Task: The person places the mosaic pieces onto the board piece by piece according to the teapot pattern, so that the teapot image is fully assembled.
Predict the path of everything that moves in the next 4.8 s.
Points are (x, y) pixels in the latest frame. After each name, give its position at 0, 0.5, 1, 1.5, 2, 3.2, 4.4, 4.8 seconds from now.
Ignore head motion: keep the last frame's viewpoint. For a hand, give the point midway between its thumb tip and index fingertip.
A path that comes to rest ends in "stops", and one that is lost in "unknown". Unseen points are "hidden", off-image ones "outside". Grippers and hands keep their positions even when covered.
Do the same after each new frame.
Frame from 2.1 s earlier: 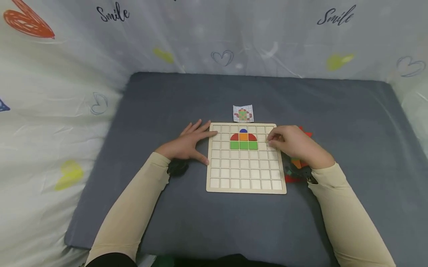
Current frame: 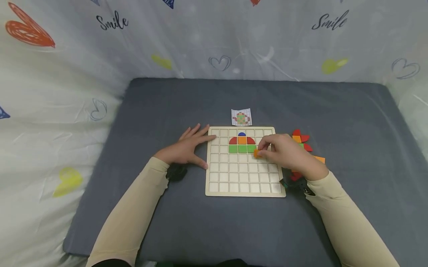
green square tile: hidden hidden hidden hidden (283, 153) (284, 153) (243, 158) (243, 158)
right hand: (257, 155) (251, 158) (253, 157) (273, 153) (280, 156) (283, 155) (242, 161) (241, 160)

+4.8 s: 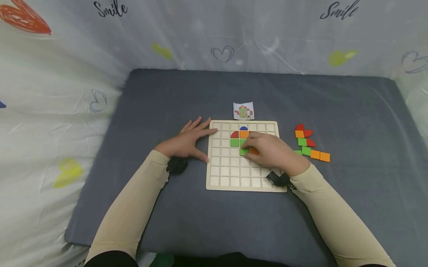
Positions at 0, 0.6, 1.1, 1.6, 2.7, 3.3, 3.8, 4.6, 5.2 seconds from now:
orange square tile: (299, 134) (299, 134) (299, 134) (299, 133) (267, 136) (238, 144) (235, 152) stops
right hand: (242, 154) (249, 153) (285, 136) (294, 134) (265, 137) (237, 145) (232, 151) (247, 150) (285, 148)

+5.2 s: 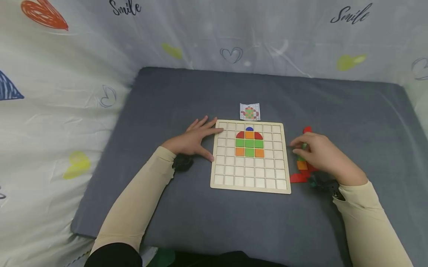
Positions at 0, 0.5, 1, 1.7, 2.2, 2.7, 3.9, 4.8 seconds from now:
green square tile: (301, 159) (302, 157) (295, 154) (264, 156) (260, 159) (259, 162) stops
right hand: (290, 150) (298, 157) (294, 154) (264, 157) (259, 160) (258, 163) (304, 152) (316, 159)

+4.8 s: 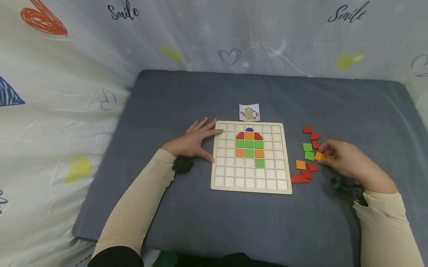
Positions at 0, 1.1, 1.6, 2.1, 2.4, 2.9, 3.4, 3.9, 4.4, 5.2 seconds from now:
orange square tile: (320, 156) (270, 159) (251, 159) (249, 162) stops
green square tile: (310, 156) (310, 156) (310, 156) (310, 156) (310, 156) (310, 156) (310, 156) (298, 154) (293, 153) (247, 157)
right hand: (317, 158) (270, 160) (250, 161) (248, 164) (251, 162) (278, 153) (302, 154) (296, 157) (293, 155) (248, 158)

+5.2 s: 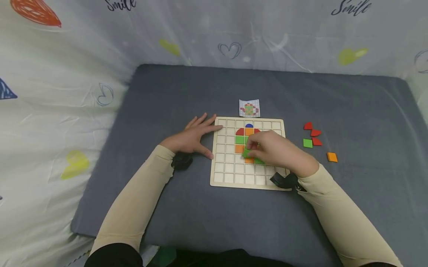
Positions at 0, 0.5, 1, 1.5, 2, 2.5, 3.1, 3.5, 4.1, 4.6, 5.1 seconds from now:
green square tile: (247, 154) (239, 158) stops
orange square tile: (300, 162) (300, 162) (300, 162) (300, 162) (299, 162) (297, 161) (274, 162) (261, 168) stops
right hand: (248, 155) (238, 158) (244, 156) (276, 147) (293, 160) (295, 162) (275, 164) (261, 168) (260, 169) (285, 150) (303, 143)

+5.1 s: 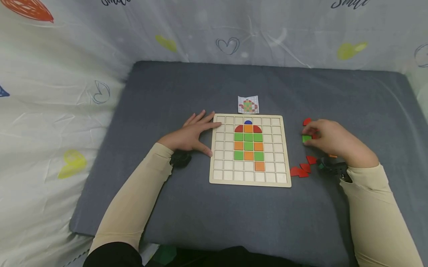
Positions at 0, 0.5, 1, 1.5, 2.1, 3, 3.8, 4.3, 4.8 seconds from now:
green square tile: (307, 139) (297, 144) (273, 149) (248, 164) stops
orange square tile: (332, 156) (332, 156) (332, 156) (332, 156) (332, 156) hidden (329, 154) (314, 157) (283, 155)
right hand: (302, 140) (294, 145) (275, 152) (247, 165) (249, 167) (301, 151) (322, 154) (309, 155) (283, 153)

